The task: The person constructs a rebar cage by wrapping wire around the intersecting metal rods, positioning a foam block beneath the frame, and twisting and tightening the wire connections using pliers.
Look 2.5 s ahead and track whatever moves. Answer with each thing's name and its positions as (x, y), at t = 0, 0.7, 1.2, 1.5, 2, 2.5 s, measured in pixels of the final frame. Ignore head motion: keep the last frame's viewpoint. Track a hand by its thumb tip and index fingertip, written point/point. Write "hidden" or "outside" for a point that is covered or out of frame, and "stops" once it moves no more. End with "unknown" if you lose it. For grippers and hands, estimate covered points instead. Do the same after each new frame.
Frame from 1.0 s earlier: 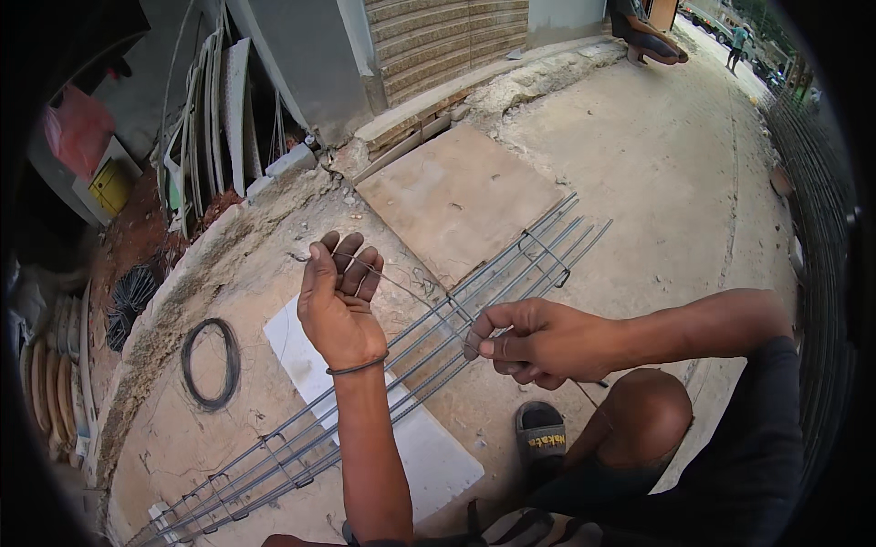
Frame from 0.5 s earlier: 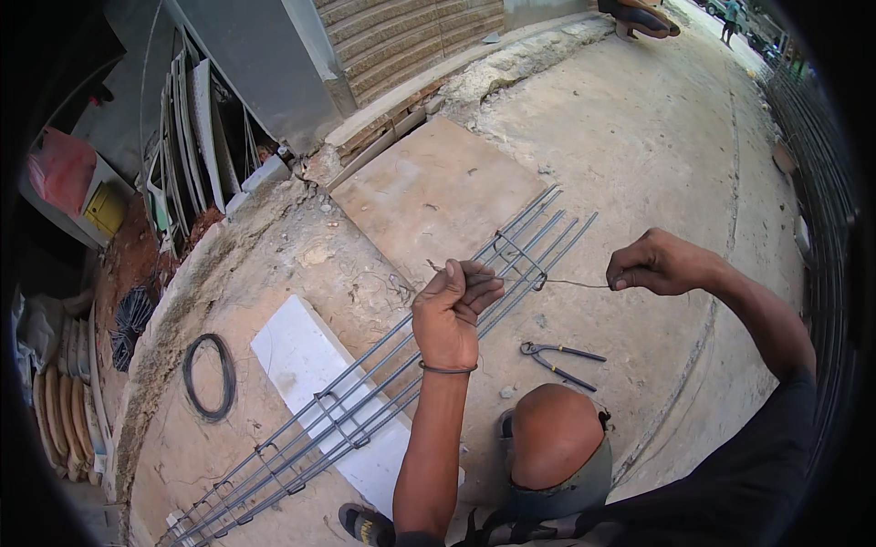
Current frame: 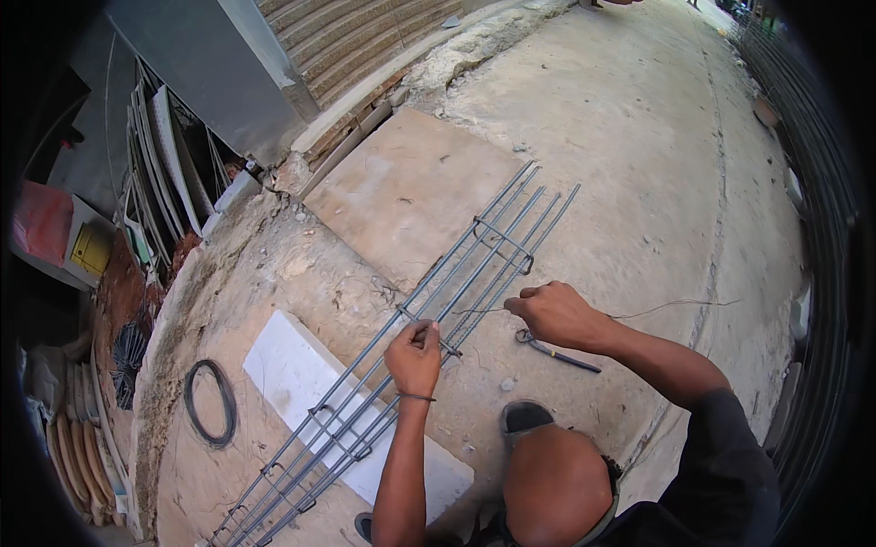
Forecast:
thin piece of tie wire: (498, 309) (466, 315) (618, 335) (520, 363) (510, 374) (517, 353)
left hand: (442, 325)/(440, 329) (431, 318)/(433, 310) (410, 321)/(411, 320) (422, 339)/(424, 333) (417, 340)/(415, 347) (430, 347)/(423, 350)
right hand: (531, 318)/(517, 312) (488, 319)/(471, 312) (458, 337)/(446, 333) (446, 330)/(443, 332) stops

